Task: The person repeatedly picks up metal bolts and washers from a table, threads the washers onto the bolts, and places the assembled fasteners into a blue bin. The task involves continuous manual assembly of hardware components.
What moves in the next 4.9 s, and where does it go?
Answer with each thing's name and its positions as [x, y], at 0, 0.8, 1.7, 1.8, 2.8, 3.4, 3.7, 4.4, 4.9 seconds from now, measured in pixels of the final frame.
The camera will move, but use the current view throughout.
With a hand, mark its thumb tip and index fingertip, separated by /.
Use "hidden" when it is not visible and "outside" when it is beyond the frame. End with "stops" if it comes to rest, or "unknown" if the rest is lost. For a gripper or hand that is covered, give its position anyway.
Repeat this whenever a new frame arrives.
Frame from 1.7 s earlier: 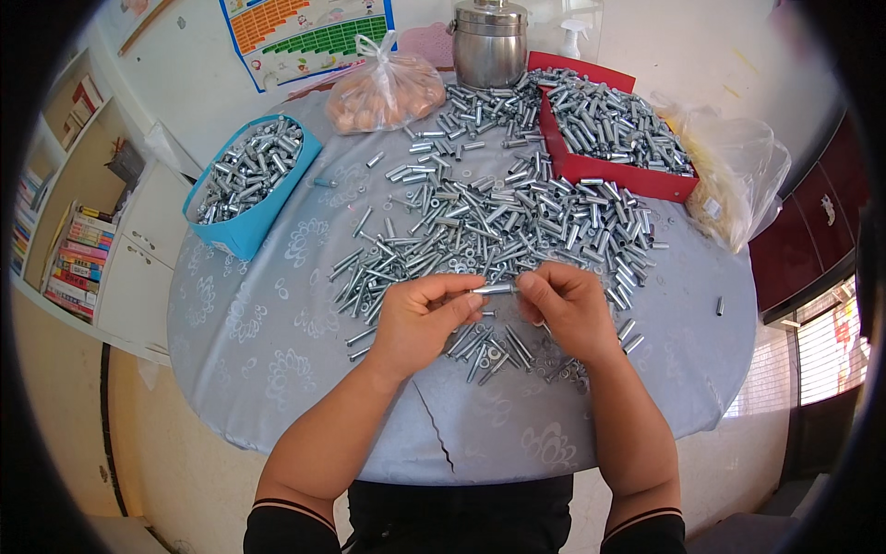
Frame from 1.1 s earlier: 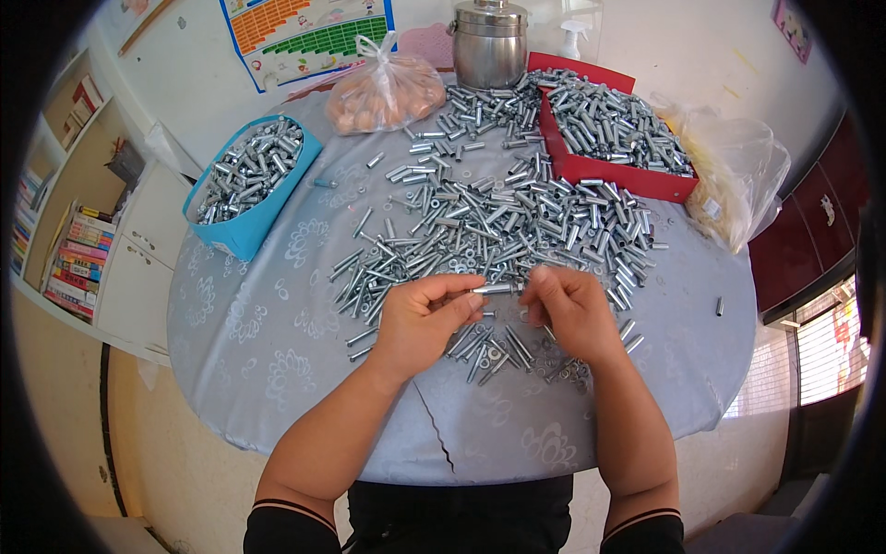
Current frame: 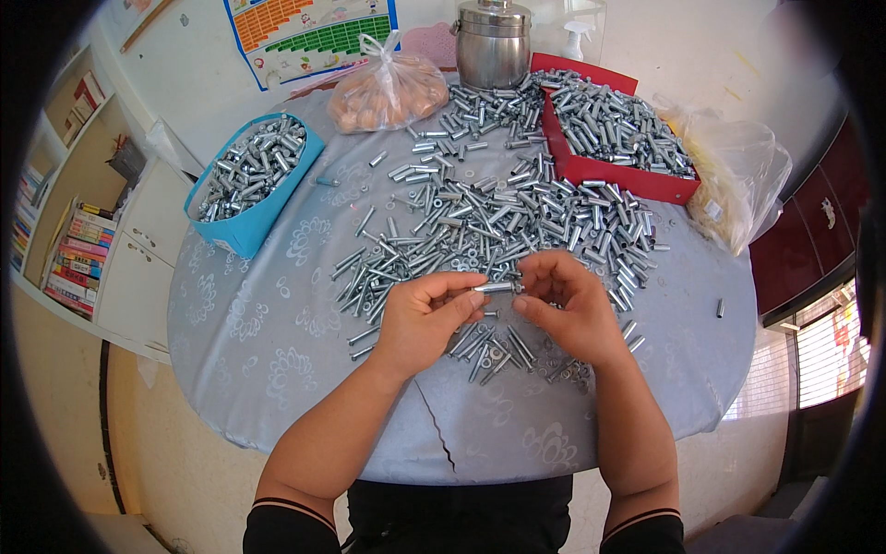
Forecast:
right hand: [521, 291]/[523, 281] [519, 296]/[517, 287] [544, 283]/[530, 263] [606, 237]/[580, 207] [626, 230]/[605, 232] [601, 243]/[597, 241] [610, 243]/[605, 233] [574, 267]/[568, 255] [560, 264]/[555, 236]

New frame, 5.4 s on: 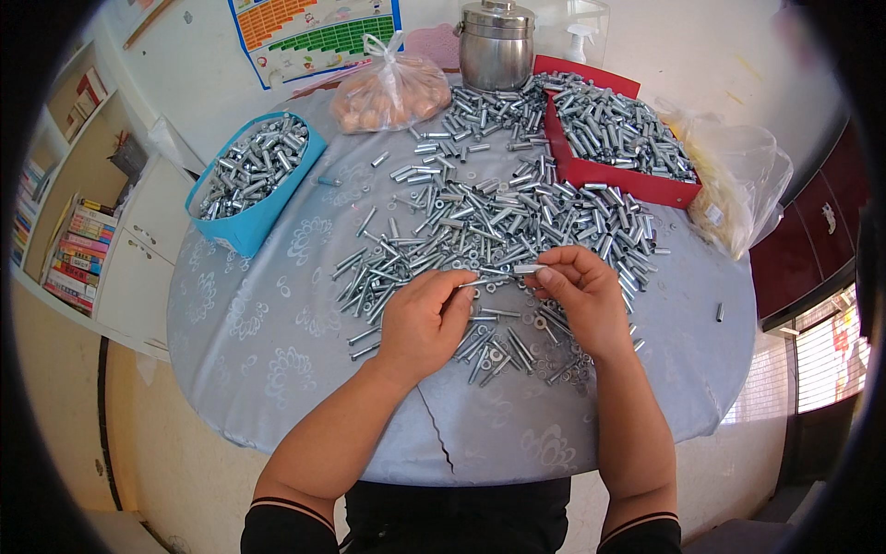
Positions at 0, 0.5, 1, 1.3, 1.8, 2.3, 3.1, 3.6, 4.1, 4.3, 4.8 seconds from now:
silver metal sleeve: [529, 269] [516, 280] [499, 289] [492, 291] [485, 284] [491, 287] stops
flat metal washer: hidden hidden hidden [539, 323] [535, 304] [530, 285] [513, 288] stops
left hand: [466, 293]/[470, 280] [466, 294]/[470, 280] [484, 308]/[490, 279] [480, 302]/[484, 281] [471, 297]/[476, 277] [475, 298]/[478, 281] stops
right hand: [542, 271]/[540, 262] [530, 287]/[527, 270] [518, 303]/[516, 287] [527, 301]/[524, 287] [537, 321]/[534, 313] [534, 292]/[539, 286] [528, 288]/[528, 280] [535, 306]/[538, 301] [529, 286]/[529, 283] [522, 289]/[523, 285] [520, 293]/[523, 286]

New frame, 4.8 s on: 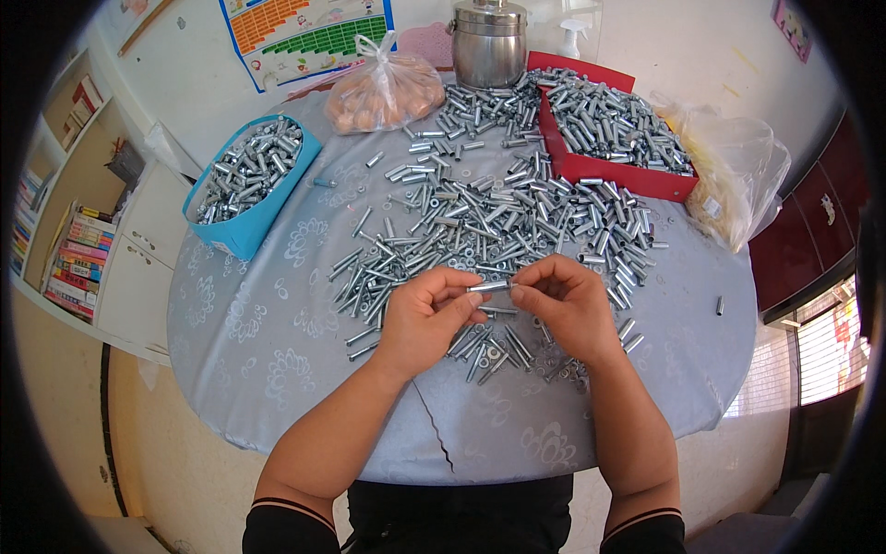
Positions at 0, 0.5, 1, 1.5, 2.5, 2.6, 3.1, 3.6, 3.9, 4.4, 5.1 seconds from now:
silver threaded bolt: [479, 288] [461, 270] [461, 269] [460, 269] [477, 283] [476, 282] [478, 285] [478, 285] [479, 286] [479, 289] [501, 311]
silver metal sleeve: [490, 287] [471, 265] [472, 265] [470, 265] [488, 280] [487, 279] [489, 282] [489, 283] [490, 285] [490, 287] [509, 306]
flat metal washer: [507, 285] [487, 261] [488, 262] [487, 262] [506, 279] [504, 277] [507, 281] [506, 281] [505, 284] [507, 287] hidden
left hand: [476, 297]/[480, 281] [457, 279]/[460, 264] [457, 278]/[460, 263] [456, 279]/[459, 264] [471, 294]/[477, 275] [470, 291]/[475, 274] [471, 294]/[476, 276] [471, 294]/[477, 278] [472, 296]/[478, 280] [472, 297]/[477, 280] [462, 283]/[468, 267]
right hand: [517, 291]/[520, 283] [524, 285]/[522, 274] [511, 289]/[499, 277] [507, 297]/[503, 282] [525, 273]/[520, 287] [522, 272]/[516, 281] [515, 292]/[515, 284] [516, 288]/[514, 278] [515, 288]/[513, 280] [513, 295]/[514, 286] [526, 300]/[521, 298]

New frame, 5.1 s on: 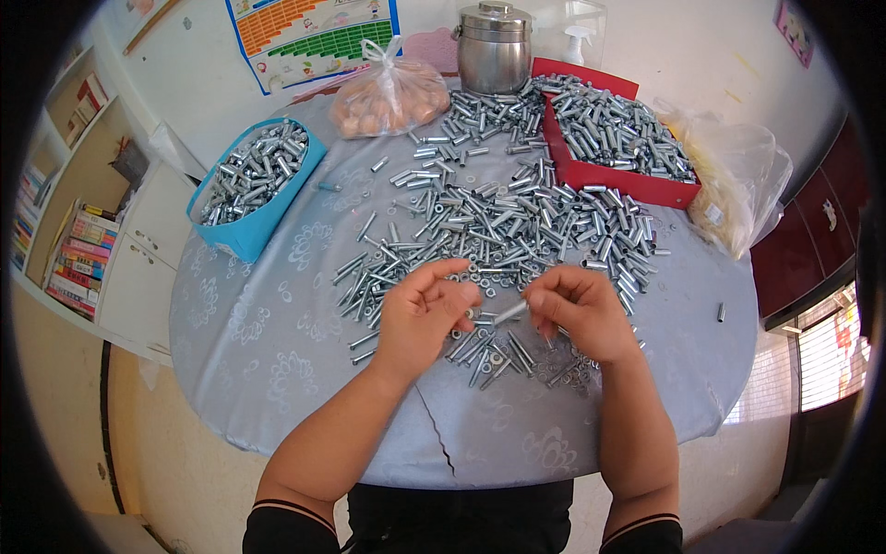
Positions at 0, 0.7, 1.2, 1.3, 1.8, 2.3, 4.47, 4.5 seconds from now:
silver threaded bolt: [500, 315] [500, 315] [499, 316] [500, 316] [498, 298] [488, 284] stops
left hand: [466, 289]/[472, 273] [455, 287]/[458, 276] [482, 323]/[481, 311] [483, 324]/[482, 313] [476, 307]/[474, 298] [465, 296]/[462, 287] stops
right hand: [529, 306]/[524, 304] [606, 240]/[585, 226] [626, 237]/[613, 233] [609, 239]/[601, 233] [525, 277]/[529, 233] [545, 289]/[542, 270] [569, 253]/[556, 235] [568, 254]/[555, 236]

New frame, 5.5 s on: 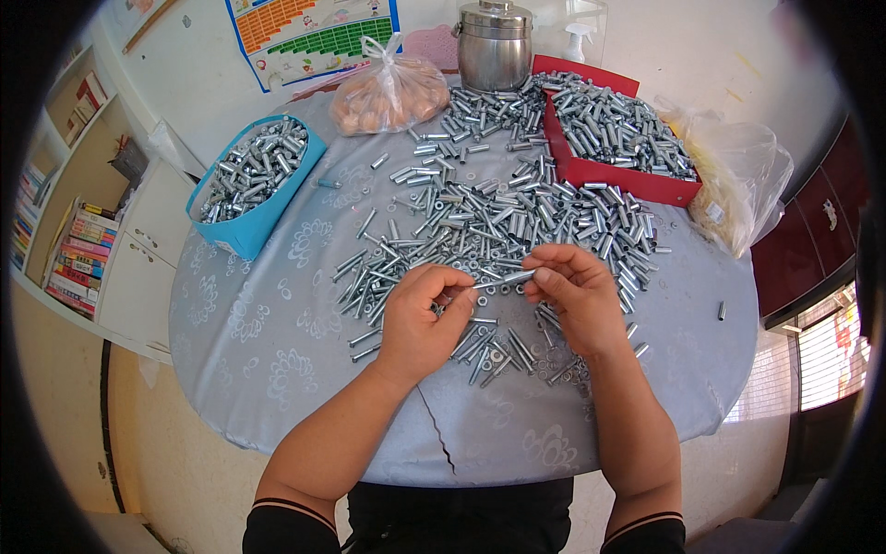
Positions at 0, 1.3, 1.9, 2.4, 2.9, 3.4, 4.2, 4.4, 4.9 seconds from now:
silver metal sleeve: [519, 277] [492, 284] [491, 283] [493, 286] [494, 284] [499, 290] [483, 271] [484, 274] [495, 284]
right hand: [541, 272]/[535, 254] [549, 314]/[543, 305] [549, 320]/[541, 310] [527, 296]/[529, 287] [521, 298]/[526, 286] [517, 302]/[520, 282] [516, 339]/[511, 333] [514, 341]/[511, 335] [530, 289]/[534, 284]

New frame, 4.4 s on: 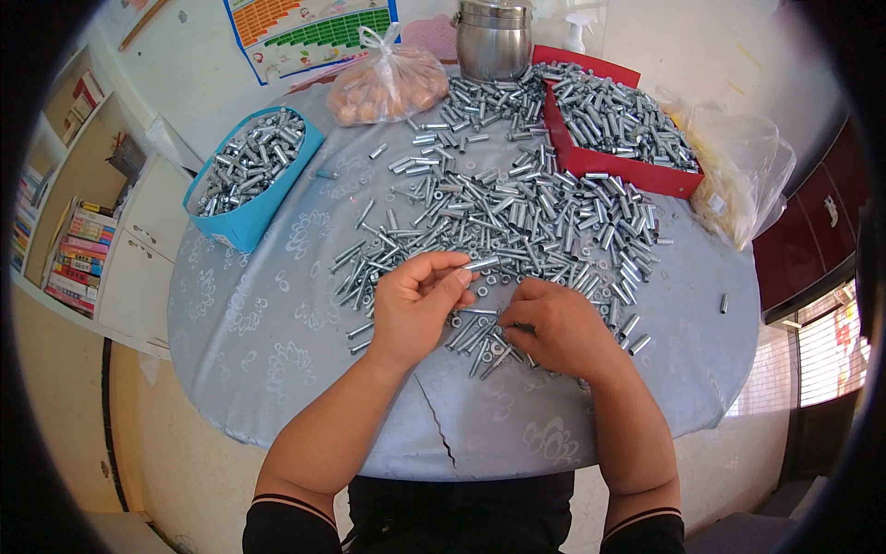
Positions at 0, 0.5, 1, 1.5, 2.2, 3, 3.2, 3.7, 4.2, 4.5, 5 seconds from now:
silver threaded bolt: [473, 266] [484, 276] [488, 281] [467, 259] [479, 274] [479, 278] stops
silver metal sleeve: [485, 263] [495, 273] [499, 279] [477, 256] [489, 271] [490, 278] stops
left hand: [463, 274]/[467, 259] [472, 282]/[477, 268] [475, 287]/[482, 273] [456, 267]/[462, 255] [467, 282]/[471, 267] [467, 288]/[473, 272] stops
right hand: [515, 332]/[512, 326] [531, 279]/[535, 274] [522, 287]/[522, 271] [522, 283]/[512, 272] [520, 283]/[526, 272] [526, 269]/[521, 278] [520, 288]/[521, 286] [514, 288]/[519, 281] [516, 294]/[518, 289] [521, 282]/[519, 285] [513, 292]/[514, 285]

